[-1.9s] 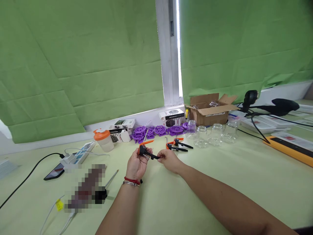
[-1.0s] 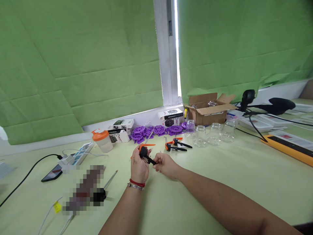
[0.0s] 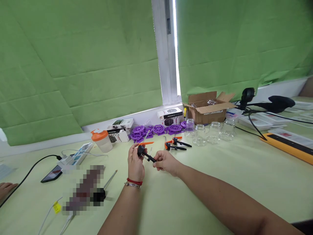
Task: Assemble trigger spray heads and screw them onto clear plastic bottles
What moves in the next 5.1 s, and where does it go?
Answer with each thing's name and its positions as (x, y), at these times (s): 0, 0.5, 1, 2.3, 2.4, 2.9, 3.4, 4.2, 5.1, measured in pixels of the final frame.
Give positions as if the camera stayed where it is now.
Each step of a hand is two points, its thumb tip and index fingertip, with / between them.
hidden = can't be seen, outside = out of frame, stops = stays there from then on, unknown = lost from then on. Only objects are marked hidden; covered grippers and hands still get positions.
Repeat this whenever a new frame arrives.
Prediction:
left hand: (136, 147)/(138, 144) (146, 150)/(141, 147) (146, 151)/(140, 149) (147, 150)/(139, 149) (147, 149)/(139, 149) (147, 151)/(139, 151) (148, 151)/(140, 152) (148, 152)/(139, 152) (149, 151)/(143, 150)
right hand: (154, 167)/(156, 161) (156, 160)/(158, 155) (156, 158)/(158, 155) (157, 154)/(156, 153) stops

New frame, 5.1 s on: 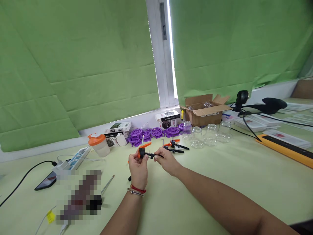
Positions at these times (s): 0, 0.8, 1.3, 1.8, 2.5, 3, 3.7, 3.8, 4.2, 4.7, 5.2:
black spray head with orange trigger and long nozzle: (146, 153) (147, 152) (146, 154) (147, 155) (149, 156) stops
left hand: (147, 155)/(140, 154) (154, 158)/(143, 146) (151, 157)/(141, 147) (160, 168)/(141, 144) (163, 167)/(145, 148) (160, 166)/(144, 149) (162, 166)/(146, 148) (162, 168)/(145, 148) (161, 165)/(148, 149) stops

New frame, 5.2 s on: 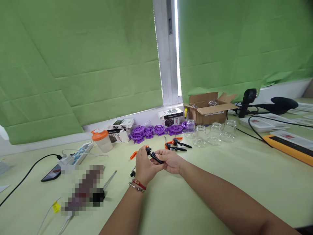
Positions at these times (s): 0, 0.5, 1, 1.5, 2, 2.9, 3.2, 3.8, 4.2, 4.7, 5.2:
black spray head with orange trigger and long nozzle: (153, 155) (144, 153) (146, 155) (148, 155) (149, 155) (150, 156) (151, 156) (152, 159) (152, 160) (151, 159) (151, 157)
left hand: (163, 163)/(150, 147) (154, 160)/(140, 146) (155, 161)/(143, 148) (158, 164)/(147, 149) (159, 165)/(147, 149) (161, 166)/(150, 151) (162, 169)/(152, 154) (164, 171)/(159, 159) (163, 169)/(159, 159) (160, 165)/(157, 157) (158, 164)/(156, 155)
right hand: (154, 156)/(154, 156) (165, 151)/(162, 151) (166, 155)/(163, 157) (164, 156)/(163, 157) (164, 158)/(162, 157) (157, 157)/(154, 159) (159, 159)/(152, 161) (157, 160)/(157, 163) (157, 161)/(155, 162) (158, 159)/(154, 159) (159, 164)/(157, 159)

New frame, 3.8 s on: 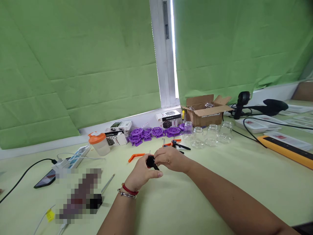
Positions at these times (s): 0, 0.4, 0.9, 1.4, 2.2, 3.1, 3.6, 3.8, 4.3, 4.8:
left hand: (163, 174)/(158, 162) (162, 172)/(158, 162) (159, 168)/(156, 159) (157, 167)/(155, 158) (159, 167)/(153, 157) (161, 168)/(153, 156) (160, 168)/(152, 157) (161, 168)/(152, 157) (161, 168)/(150, 156) (159, 168)/(146, 148)
right hand: (156, 163)/(156, 166) (156, 163)/(154, 164) (157, 162)/(152, 162) (158, 167)/(156, 162) (159, 166)/(157, 162) (161, 166)/(156, 161) (160, 165)/(156, 160) (161, 165)/(157, 160) (154, 157)/(158, 168) (153, 163)/(154, 168)

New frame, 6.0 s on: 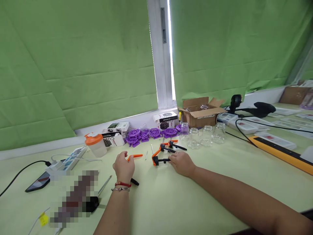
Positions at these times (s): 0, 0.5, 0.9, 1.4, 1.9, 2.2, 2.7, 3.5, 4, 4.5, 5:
black spray head with orange trigger and long nozzle: (159, 160) (169, 163) (167, 164) (165, 163) (161, 163) stops
black spray head body with metal tube: (92, 202) (92, 202) (92, 202) (92, 202) (95, 203) (98, 199) (133, 161) (151, 161) (136, 157) (118, 158) (120, 159)
orange trigger lever: (135, 156) (135, 156) (135, 156) (135, 156) (130, 157) (132, 163) (156, 146) (157, 156) (142, 151) (119, 151) (120, 150)
left hand: (131, 156)/(127, 153) (125, 160)/(124, 157) (122, 168)/(122, 163) (116, 174)/(118, 172) (99, 182)/(96, 185) (100, 205)/(97, 205) (140, 164)/(136, 160) (157, 164)/(152, 155) (139, 155)/(138, 148) (117, 152)/(117, 151) (117, 152)/(117, 153)
right hand: (170, 162)/(171, 162) (181, 163)/(182, 165) (179, 162)/(182, 163) (165, 163)/(161, 160) (143, 165)/(142, 165) (143, 168)/(140, 168) (159, 151)/(159, 150) (162, 163)/(161, 156) (159, 167)/(156, 158) (145, 176)/(141, 175) (136, 180)/(137, 181)

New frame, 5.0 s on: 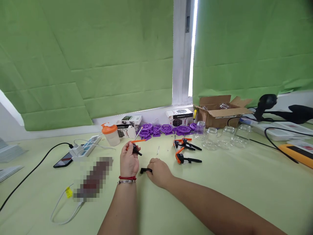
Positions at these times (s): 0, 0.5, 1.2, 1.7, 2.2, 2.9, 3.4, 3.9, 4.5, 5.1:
black spray head body with metal tube: (135, 149) (137, 147) (146, 148) (162, 156) (166, 162) (164, 160) (145, 148) (154, 149) (161, 150) (159, 150)
orange trigger lever: (138, 141) (139, 141) (149, 143) (164, 152) (173, 159) (161, 154) (147, 141) (158, 143) (166, 144) (165, 145)
black L-shaped nozzle: (146, 170) (152, 169) (152, 169) hidden hidden hidden (149, 168) (174, 165) (175, 161) (173, 162)
small metal pin: (158, 151) (158, 149) (159, 147) (165, 146) (167, 152) hidden hidden hidden hidden hidden
left hand: (133, 142)/(132, 143) (138, 144)/(135, 141) (151, 148)/(148, 140) (169, 157)/(168, 145) (174, 164)/(172, 150) (168, 157)/(168, 149) (144, 145)/(142, 143) (153, 147)/(155, 146) (163, 149)/(161, 145) (160, 150)/(159, 146)
right hand: (148, 172)/(149, 172) (159, 157)/(155, 157) (164, 145)/(161, 146) (170, 142)/(166, 142) (169, 146)/(167, 147) (169, 152)/(164, 159) (151, 173)/(152, 171) (173, 167)/(172, 168) (175, 165)/(175, 165) (174, 167)/(175, 166)

